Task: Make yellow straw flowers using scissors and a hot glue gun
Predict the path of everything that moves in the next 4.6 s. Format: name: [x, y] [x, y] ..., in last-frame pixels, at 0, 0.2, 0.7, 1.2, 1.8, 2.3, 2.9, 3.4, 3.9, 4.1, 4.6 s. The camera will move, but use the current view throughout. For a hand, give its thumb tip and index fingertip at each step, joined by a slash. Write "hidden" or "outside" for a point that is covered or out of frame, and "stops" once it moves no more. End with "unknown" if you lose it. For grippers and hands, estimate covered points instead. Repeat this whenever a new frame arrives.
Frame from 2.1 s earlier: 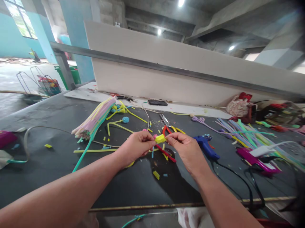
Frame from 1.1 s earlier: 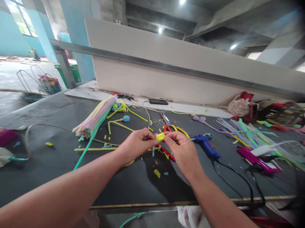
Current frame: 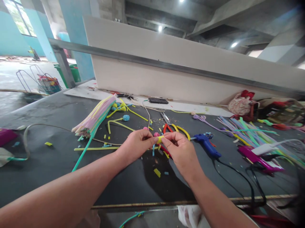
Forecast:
yellow pipe-cleaner flower with stem: [160, 139] [159, 140] [160, 138] [159, 141] [154, 131] [153, 128] stops
blue hot glue gun: [205, 142] [205, 142] [205, 142] [205, 142] [205, 142] [205, 142] [244, 128] [192, 145] [186, 146] stops
left hand: [159, 138]/[151, 146] [158, 139]/[152, 146] [158, 136]/[151, 144] [161, 142]/[156, 145] [154, 133]/[151, 139] [153, 131]/[149, 137] [152, 130]/[147, 135] [154, 132]/[148, 134] [153, 133]/[149, 136] [152, 133]/[148, 136] [151, 133]/[149, 137]
right hand: [162, 138]/[163, 140] [162, 138]/[166, 139] [170, 133]/[168, 129] [163, 137]/[161, 138] [171, 139]/[170, 141] [206, 147]/[214, 141] [234, 129]/[222, 126] [179, 150]/[181, 138] [172, 148]/[180, 133] stops

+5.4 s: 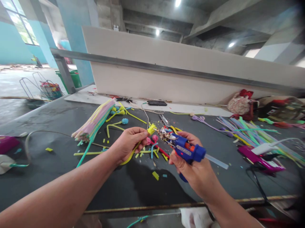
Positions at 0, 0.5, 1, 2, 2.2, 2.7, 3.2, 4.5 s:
yellow pipe-cleaner flower with stem: [151, 130] [149, 129] [149, 129] [153, 133] [155, 139] [157, 140] [152, 131] [157, 142]
blue hot glue gun: [186, 148] [189, 147] [187, 147] [205, 135] [207, 138] [204, 141] [207, 148] [207, 148]
short yellow pipe-cleaner piece: hidden hidden hidden [157, 155] [157, 155] [157, 155] [157, 154] [160, 148]
left hand: [148, 132]/[147, 137] [149, 133]/[146, 139] [150, 134]/[146, 138] [151, 136]/[145, 140] [153, 141]/[148, 144] [153, 141]/[148, 146] [150, 133]/[145, 141] [155, 145]/[153, 147]
right hand: [170, 152]/[177, 137] [176, 151]/[181, 136] [171, 152]/[177, 137] [192, 139]/[206, 128] [197, 140]/[212, 134] [198, 142]/[204, 130] [161, 154]/[158, 155] [167, 147]/[165, 151]

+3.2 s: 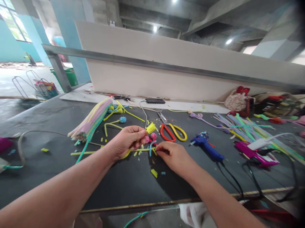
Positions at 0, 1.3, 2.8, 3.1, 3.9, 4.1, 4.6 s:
yellow pipe-cleaner flower with stem: [150, 129] [155, 140] [156, 141] [155, 142] [150, 130] [150, 130] [157, 139]
short yellow pipe-cleaner piece: [163, 155] [163, 155] [163, 155] [163, 155] [163, 155] [163, 153] [168, 143]
short yellow pipe-cleaner piece: [155, 152] [158, 146] hidden hidden hidden hidden hidden
left hand: [148, 131]/[143, 139] [153, 142]/[151, 145] [157, 145]/[152, 144] [155, 143]/[152, 146] [146, 130]/[141, 137] [146, 131]/[141, 138] [151, 142]/[149, 144]
right hand: [159, 151]/[156, 152] [165, 145]/[163, 148] [158, 144]/[160, 140] [157, 143]/[158, 143] [168, 154]/[166, 156] [168, 154]/[167, 156] [172, 144]/[171, 146]

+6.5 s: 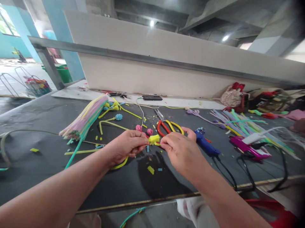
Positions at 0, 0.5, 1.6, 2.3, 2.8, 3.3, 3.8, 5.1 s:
yellow pipe-cleaner flower with stem: [154, 139] [154, 142] [152, 145] [152, 142] [152, 144] [154, 145] [152, 142] [146, 135]
left hand: [152, 140]/[145, 146] [153, 145]/[147, 149] [154, 147]/[142, 152] [152, 141]/[143, 148] [156, 148]/[152, 142] [153, 147]/[154, 145] [155, 144]/[151, 141] [151, 137]/[149, 135]
right hand: [166, 143]/[163, 149] [164, 143]/[163, 148] [160, 146]/[158, 150] [158, 140]/[155, 136] [155, 141]/[154, 144] [154, 141]/[156, 143] [155, 140]/[154, 139] [168, 132]/[167, 131]

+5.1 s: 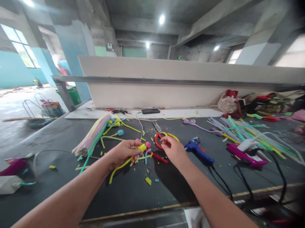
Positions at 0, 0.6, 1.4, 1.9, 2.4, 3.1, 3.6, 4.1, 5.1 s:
yellow pipe-cleaner flower with stem: [142, 148] [134, 137] [144, 147] [137, 142] [145, 150] [133, 137] [130, 133] [131, 135] [133, 143]
scissors with red and yellow handles: [161, 134] [163, 134] [159, 142] [159, 143] [156, 144] [162, 146] [152, 153] [151, 153] [156, 155]
left hand: [144, 150]/[144, 148] [134, 134]/[131, 142] [144, 148]/[144, 149] [139, 142]/[140, 145] [145, 150]/[143, 153] [134, 138]/[130, 146] [130, 138]/[126, 142] [132, 140]/[129, 145] [132, 144]/[132, 145]
right hand: [162, 144]/[161, 143] [167, 137]/[167, 132] [145, 147]/[151, 137] [148, 148]/[152, 138] [144, 151]/[149, 139] [152, 148]/[153, 140] [148, 160]/[150, 145] [148, 160]/[149, 147] [151, 161]/[151, 152]

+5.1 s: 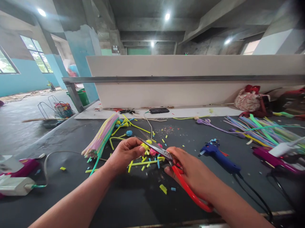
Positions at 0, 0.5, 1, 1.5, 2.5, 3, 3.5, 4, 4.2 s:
yellow pipe-cleaner flower with stem: [145, 147] [148, 149] [145, 139] [148, 143] [152, 147] [165, 154] [178, 159] [173, 168] [174, 168]
scissors with red and yellow handles: [173, 161] [174, 162] [178, 155] [179, 154] [180, 151] [172, 152] stops
left hand: [145, 148]/[145, 149] [148, 152]/[146, 156] [145, 143]/[146, 145] [148, 148]/[146, 145] [153, 152]/[148, 149] [166, 160]/[157, 159] [159, 163]/[157, 163] [171, 168]/[166, 174] [171, 167]/[167, 173]
right hand: [167, 168]/[166, 157] [167, 169]/[171, 165] [172, 155]/[174, 153] [174, 152]/[180, 150] [175, 151]/[179, 148] [163, 161]/[155, 148] [175, 163]/[174, 175] [174, 169]/[178, 181] [176, 168]/[176, 179]

